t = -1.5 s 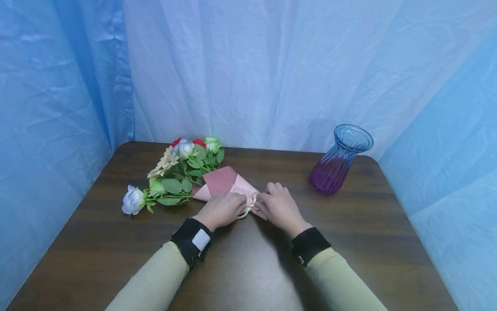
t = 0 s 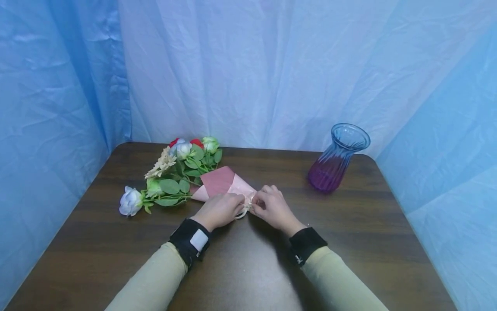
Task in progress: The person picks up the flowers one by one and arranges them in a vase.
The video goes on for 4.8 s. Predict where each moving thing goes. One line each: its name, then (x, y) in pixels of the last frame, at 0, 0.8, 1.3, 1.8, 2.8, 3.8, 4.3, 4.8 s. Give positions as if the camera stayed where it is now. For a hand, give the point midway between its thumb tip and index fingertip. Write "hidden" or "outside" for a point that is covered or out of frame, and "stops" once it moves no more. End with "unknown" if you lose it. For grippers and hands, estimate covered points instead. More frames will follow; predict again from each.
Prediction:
left hand: (240, 208) (239, 207) (237, 205) (233, 205) (227, 206) (220, 204) stops
right hand: (251, 207) (256, 208) (255, 207) (258, 206) (261, 204) (266, 201) stops

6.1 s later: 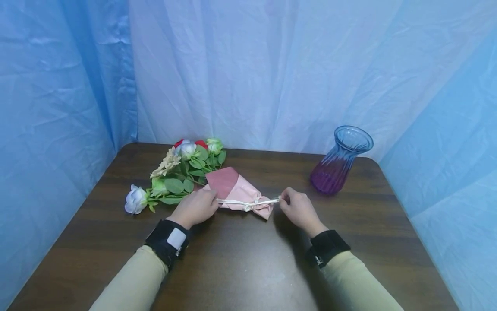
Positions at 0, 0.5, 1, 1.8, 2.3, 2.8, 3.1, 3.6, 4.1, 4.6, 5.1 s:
left hand: (213, 203) (212, 202) (211, 200) (210, 199) (206, 201) (203, 201) (203, 201) (200, 201) (196, 199) (193, 199) (192, 200)
right hand: (279, 200) (282, 198) (286, 196) (290, 194) (292, 194) (293, 193) (295, 193) (297, 193) (300, 192) (307, 190) (308, 189)

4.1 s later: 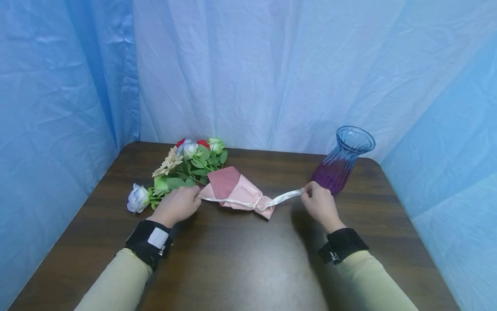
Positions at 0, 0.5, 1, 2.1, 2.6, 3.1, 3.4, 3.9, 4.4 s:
left hand: (198, 199) (195, 199) (194, 200) (212, 183) (226, 195) (241, 202) (246, 207) stops
right hand: (302, 192) (309, 190) (309, 189) (291, 182) (276, 185) (264, 192) (261, 196) (259, 202) (257, 204)

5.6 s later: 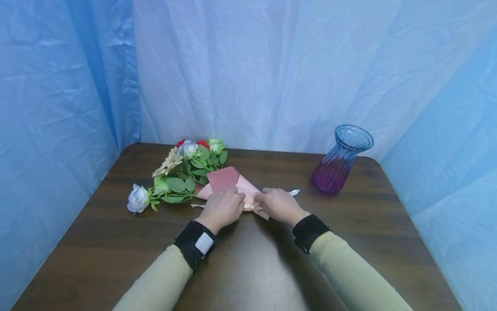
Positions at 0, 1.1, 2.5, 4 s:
white satin ribbon: (253, 206) (254, 205) (258, 199) (266, 195)
right hand: (255, 204) (258, 200) (268, 191) (282, 182)

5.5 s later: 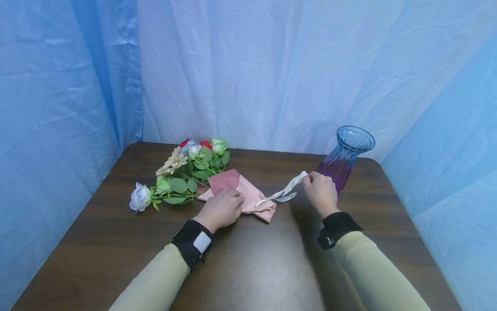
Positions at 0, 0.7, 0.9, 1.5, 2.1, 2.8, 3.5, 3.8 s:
white satin ribbon: (281, 193) (287, 193) (289, 195) (286, 196) (273, 199) (271, 199) (272, 205) (272, 203)
left hand: (240, 204) (240, 204) (240, 204) (240, 204) (241, 204) (251, 208) stops
right hand: (303, 178) (317, 183) (319, 186) (309, 184) (279, 200) (270, 204) stops

